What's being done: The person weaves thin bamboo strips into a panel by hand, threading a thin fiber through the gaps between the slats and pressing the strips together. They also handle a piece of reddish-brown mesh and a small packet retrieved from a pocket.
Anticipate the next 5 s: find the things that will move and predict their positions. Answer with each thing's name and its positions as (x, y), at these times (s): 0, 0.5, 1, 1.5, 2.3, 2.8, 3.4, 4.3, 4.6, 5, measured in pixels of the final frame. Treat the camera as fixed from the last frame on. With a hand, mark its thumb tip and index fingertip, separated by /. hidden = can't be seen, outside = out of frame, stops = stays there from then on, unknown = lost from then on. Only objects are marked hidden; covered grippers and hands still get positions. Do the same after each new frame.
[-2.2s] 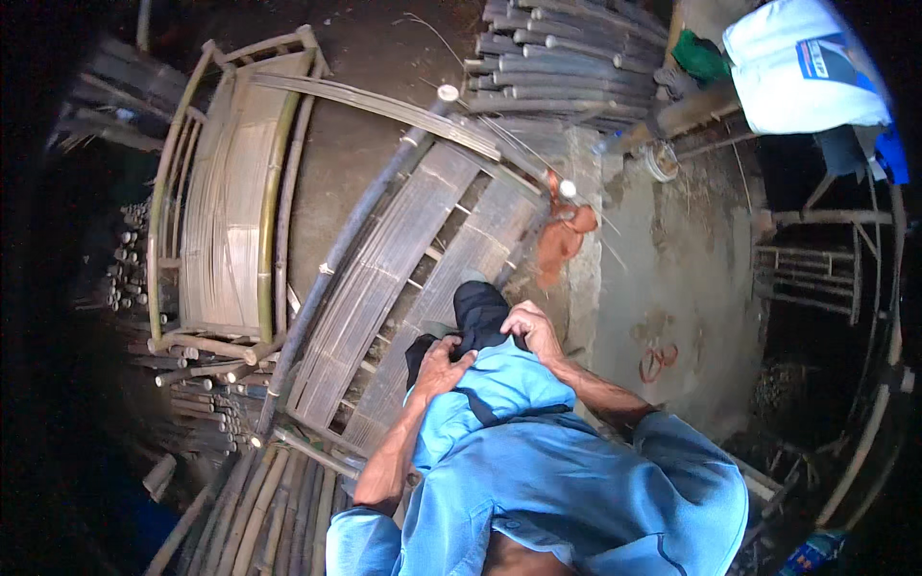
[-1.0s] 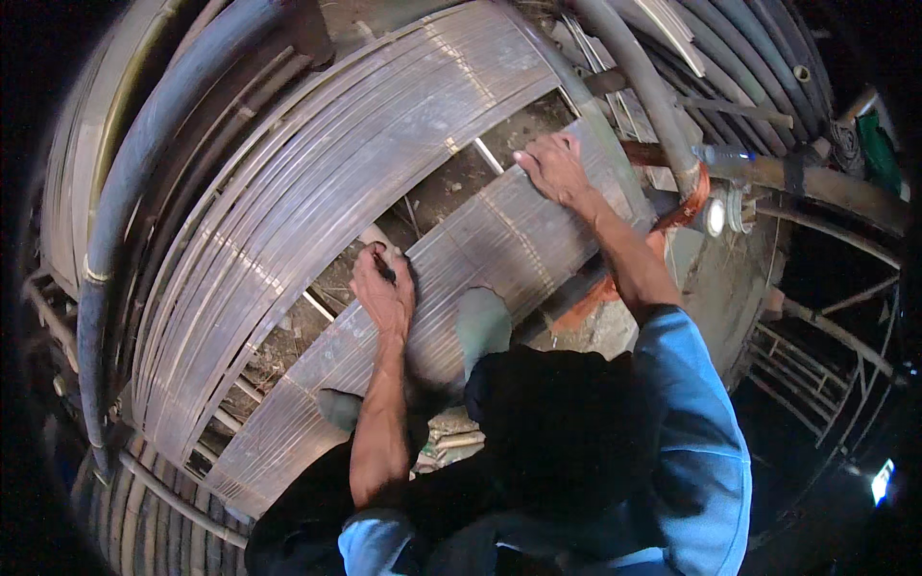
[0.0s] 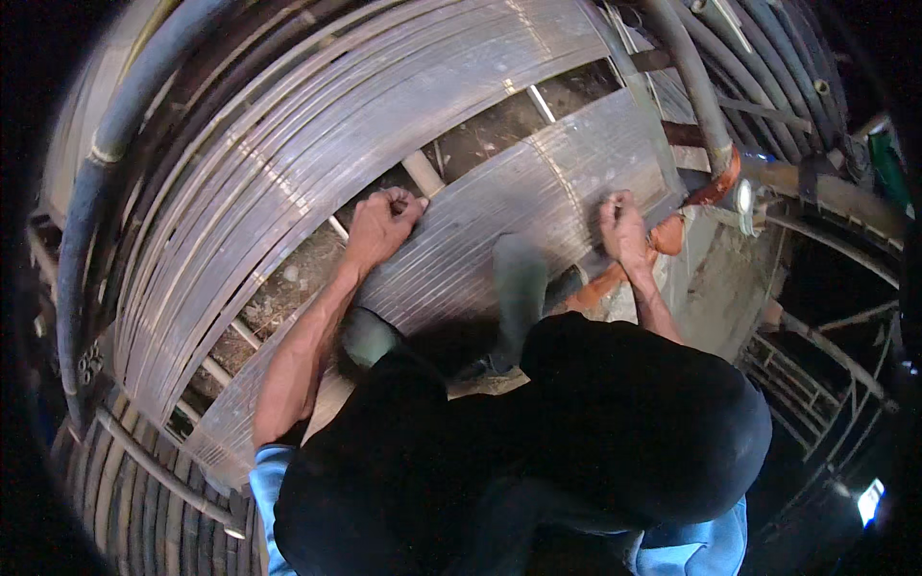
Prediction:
long thin bamboo strip: (329, 215) (329, 215) (329, 215) (325, 219) (383, 201) (362, 240) (365, 243) (401, 226) stops
thin orange fiber: hidden hidden hidden hidden hidden hidden hidden (560, 182) (572, 148) (562, 58)
left hand: (422, 206)/(411, 209) (426, 193)/(427, 198) (314, 195)/(321, 195) (299, 272)/(290, 266) (304, 280)/(287, 293) (273, 300)/(266, 299) (294, 303)/(287, 307) (565, 155)/(550, 159) (561, 134)/(558, 153) (370, 43)/(370, 68)
right hand: (605, 203)/(613, 200) (500, 204)/(502, 183) (530, 123)/(535, 124) (518, 83)/(526, 79) (509, 109)/(525, 92) (573, 103)/(584, 89) (573, 117)/(590, 106) (577, 229)/(571, 230) (610, 199)/(626, 163) (669, 151)/(667, 128)

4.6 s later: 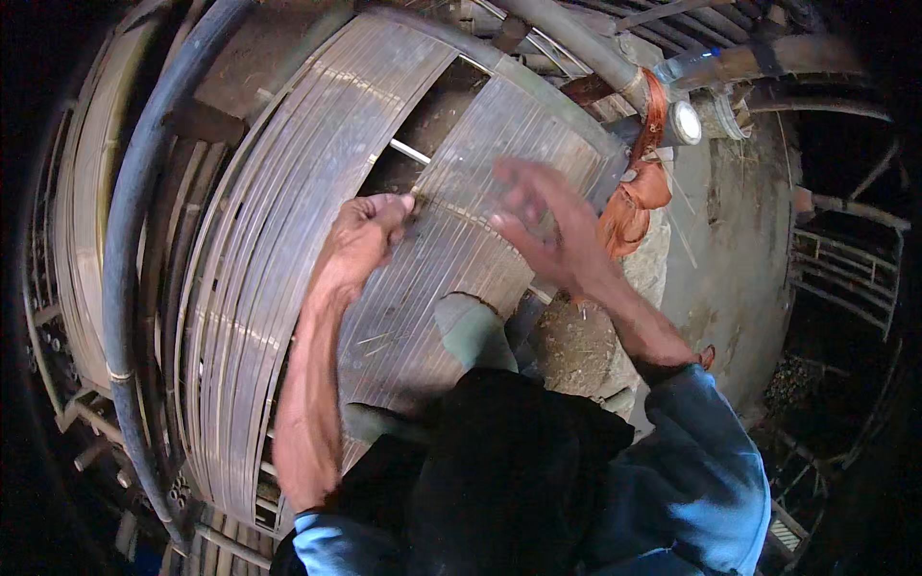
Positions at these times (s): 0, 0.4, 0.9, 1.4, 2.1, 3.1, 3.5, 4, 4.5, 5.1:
thin orange fiber: (429, 202) (323, 161) (456, 176) (457, 146) (614, 225) (551, 164) (507, 168) (458, 156) (458, 161) (443, 189)
left hand: (409, 197)/(419, 215) (204, 257)/(220, 269) (409, 189)/(390, 187) (407, 201)/(401, 192) (391, 214)/(382, 212) (395, 185)/(399, 200) (429, 178)/(421, 173) (446, 190)/(441, 171) (417, 170)/(423, 169) (427, 174)/(432, 182)
right hand: (490, 234)/(491, 183) (502, 159)/(494, 129) (435, 147)/(419, 139) (540, 99)/(529, 106) (870, 368)/(871, 365) (711, 187)/(708, 196) (621, 185)/(639, 155) (461, 143)/(475, 141) (482, 163)/(485, 180) (466, 178)/(461, 193)

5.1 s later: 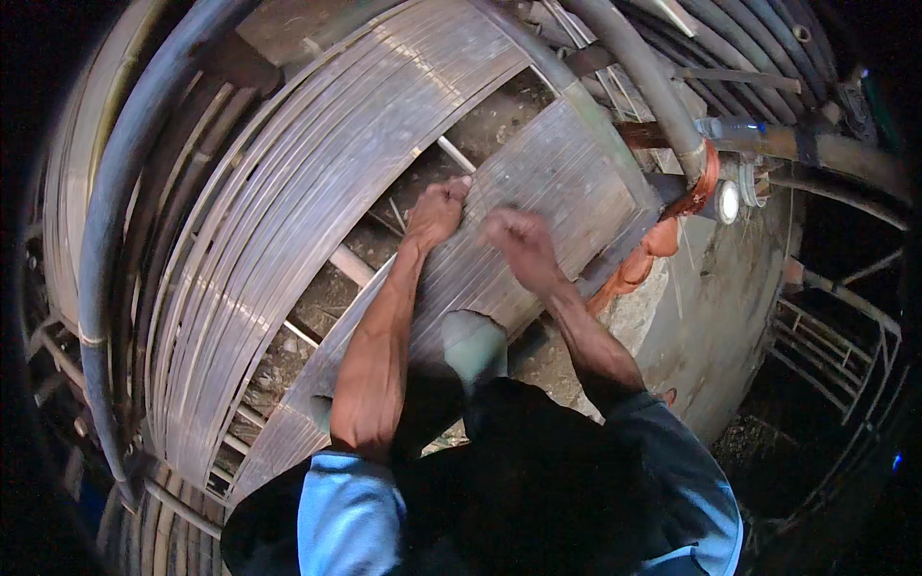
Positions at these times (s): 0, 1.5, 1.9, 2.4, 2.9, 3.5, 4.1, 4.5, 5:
thin orange fiber: hidden (266, 461) (266, 461) (291, 421) (307, 436) (304, 349) (265, 360) (285, 358) (337, 377)
left hand: (464, 179)/(464, 187) (336, 373)/(320, 368) (326, 370)/(319, 366) (340, 375)/(333, 371) (288, 476)/(296, 475) (284, 367)/(277, 354) (265, 357)/(249, 319) (287, 404)/(282, 402) (357, 563)/(369, 569)
right hand: (514, 203)/(503, 215) (372, 266)/(368, 272) (357, 276)/(357, 274) (333, 321)/(339, 308) (342, 318)/(347, 309) (327, 306)/(315, 286) (312, 311)/(313, 318) (297, 295)/(307, 291) (303, 271)/(310, 263)

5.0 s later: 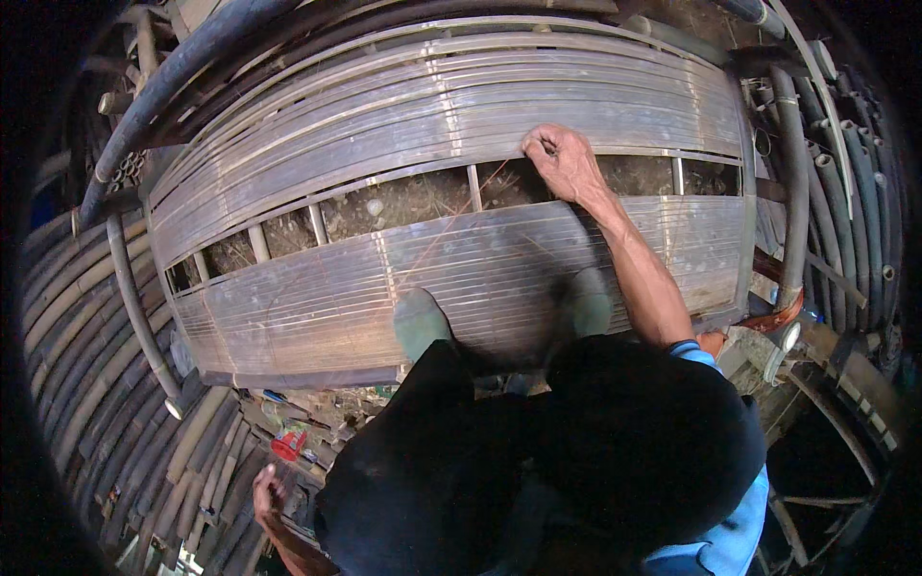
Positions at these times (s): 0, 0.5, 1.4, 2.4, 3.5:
left hand: (268, 459)/(275, 473) (373, 280)/(353, 284) (357, 331)/(382, 345) (309, 294)/(291, 289) (309, 289)/(308, 293)
right hand: (528, 145)/(529, 147) (501, 210)/(508, 211) (489, 209)/(477, 188) (453, 193)/(485, 178) (353, 239)/(367, 237)

